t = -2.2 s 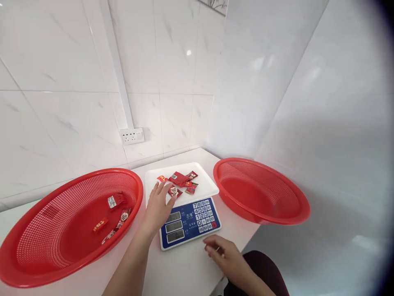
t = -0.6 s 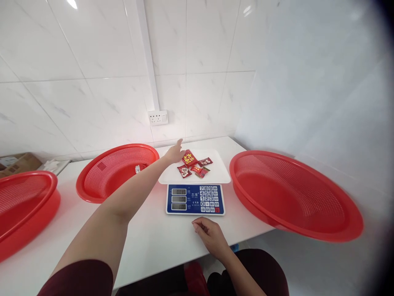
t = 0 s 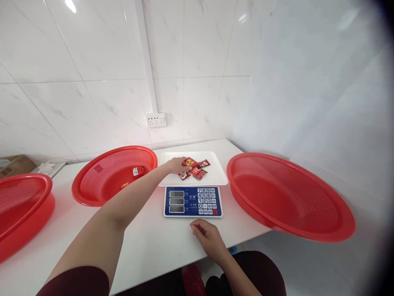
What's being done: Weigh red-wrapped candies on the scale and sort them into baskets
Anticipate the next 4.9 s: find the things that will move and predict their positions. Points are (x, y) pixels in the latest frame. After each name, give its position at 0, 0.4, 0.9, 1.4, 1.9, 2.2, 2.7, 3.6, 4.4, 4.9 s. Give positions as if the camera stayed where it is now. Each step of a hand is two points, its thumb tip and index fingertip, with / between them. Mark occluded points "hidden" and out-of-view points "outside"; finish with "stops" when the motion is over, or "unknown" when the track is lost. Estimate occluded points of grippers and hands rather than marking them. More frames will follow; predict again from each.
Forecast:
left hand: (191, 167)/(187, 161) (188, 167)/(188, 161) (188, 176)/(189, 159) (191, 223)/(193, 228) (194, 238)/(196, 240) (194, 238)/(197, 238) stops
right hand: (193, 225)/(190, 229) (193, 226)/(189, 229) (193, 226)/(190, 228) (193, 226)/(190, 228) (208, 202)/(207, 201) (206, 171)/(208, 166) (200, 172)/(198, 168) (190, 177)/(191, 171) (192, 174)/(192, 173) (200, 168)/(199, 168)

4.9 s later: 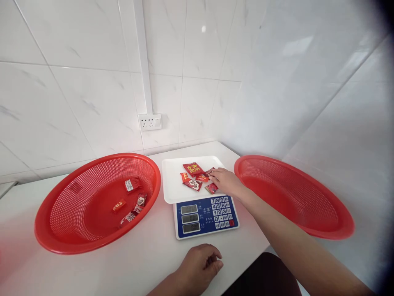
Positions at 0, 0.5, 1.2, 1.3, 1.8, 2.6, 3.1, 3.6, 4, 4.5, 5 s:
dark red candy packet with white label: (193, 184) (193, 184) (191, 183) (191, 183) (189, 182) (194, 185) (194, 184) (197, 185) (201, 186) (210, 187) (210, 187)
right hand: (210, 176)/(207, 176) (198, 179)/(196, 172) (181, 187)/(180, 183) (182, 183)/(183, 182) (188, 182)/(186, 173) (206, 190)/(201, 180) (197, 202)/(192, 195) (187, 201)/(183, 186) (184, 196)/(181, 182) (185, 189)/(183, 176) (187, 183)/(185, 177)

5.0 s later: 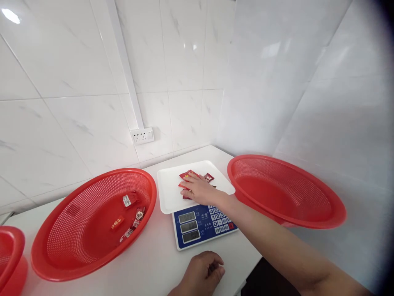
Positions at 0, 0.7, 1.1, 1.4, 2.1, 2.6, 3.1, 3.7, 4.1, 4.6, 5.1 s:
right hand: (182, 192)/(180, 186) (201, 172)/(193, 164) (214, 194)/(208, 186) (212, 195)/(208, 187) (211, 185)/(211, 184) (204, 192)/(200, 188) (206, 193)/(199, 189) (208, 186)/(204, 182) (206, 186)/(203, 179) (186, 200)/(183, 193) (185, 196)/(182, 186)

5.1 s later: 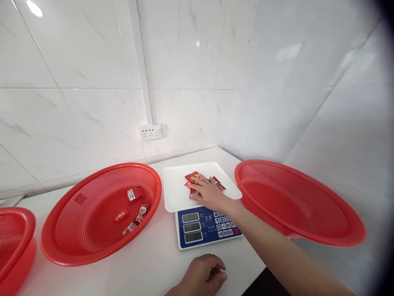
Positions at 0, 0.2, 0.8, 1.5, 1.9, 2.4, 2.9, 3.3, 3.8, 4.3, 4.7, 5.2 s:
dark red candy packet with white label: (193, 192) (193, 192) (198, 193) (198, 193) (197, 193) (197, 194) (195, 194) (195, 193) (217, 249) (216, 262) (219, 267) (238, 262)
left hand: (223, 275)/(227, 272) (223, 275)/(227, 272) (223, 276)/(226, 271) (223, 276)/(226, 272) (223, 275)/(226, 271) (223, 276)/(227, 273) (223, 276)/(227, 273) (223, 275)/(227, 271) (216, 254)/(218, 256) (210, 247)/(209, 264) (212, 248)/(208, 270) (227, 240)/(219, 263)
right hand: (189, 195)/(186, 185) (192, 196)/(189, 185) (204, 198)/(202, 189) (211, 191)/(209, 182) (206, 192)/(201, 187) (202, 189)/(201, 190) (197, 199)/(199, 200) (199, 196)/(194, 193) (218, 254)/(209, 242) (216, 255)/(221, 272) (218, 259)/(222, 277) (243, 252)/(241, 275)

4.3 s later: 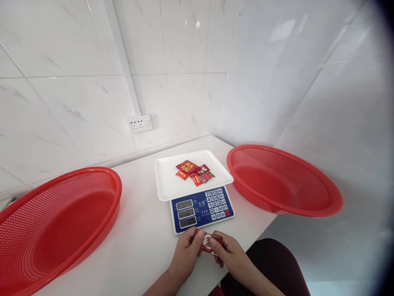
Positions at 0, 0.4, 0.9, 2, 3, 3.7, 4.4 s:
dark red candy packet with white label: (208, 243) (210, 247) (224, 240) (230, 222) (220, 216) (216, 222) (219, 213)
left hand: (203, 230)/(202, 245) (204, 231)/(202, 250) (215, 222)/(209, 243) (225, 218)/(223, 209) (231, 220)/(225, 228) (229, 222)/(222, 242) (228, 216)/(217, 232)
right hand: (208, 236)/(213, 251) (209, 240)/(214, 255) (231, 232)/(230, 251) (236, 212)/(241, 221) (230, 195)/(232, 211) (222, 204)/(226, 228) (229, 197)/(227, 218)

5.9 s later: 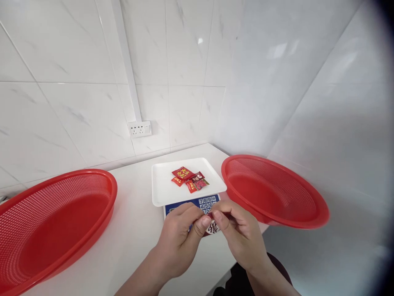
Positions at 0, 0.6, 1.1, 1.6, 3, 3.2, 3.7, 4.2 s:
dark red candy packet with white label: (211, 224) (203, 203) (201, 200) (201, 205) (202, 210) (200, 208) (209, 210) (213, 216)
left hand: (206, 216)/(203, 235) (204, 207)/(201, 224) (199, 197)/(200, 208) (203, 201)/(205, 220) (204, 207)/(204, 208) (207, 206)/(201, 209) (219, 220)/(210, 218) (221, 225)/(220, 235)
right hand: (214, 210)/(213, 223) (213, 202)/(208, 205) (207, 205)/(204, 215) (202, 216)/(197, 228) (204, 211)/(198, 238) (219, 202)/(204, 212) (215, 204)/(212, 216) (214, 207)/(210, 217)

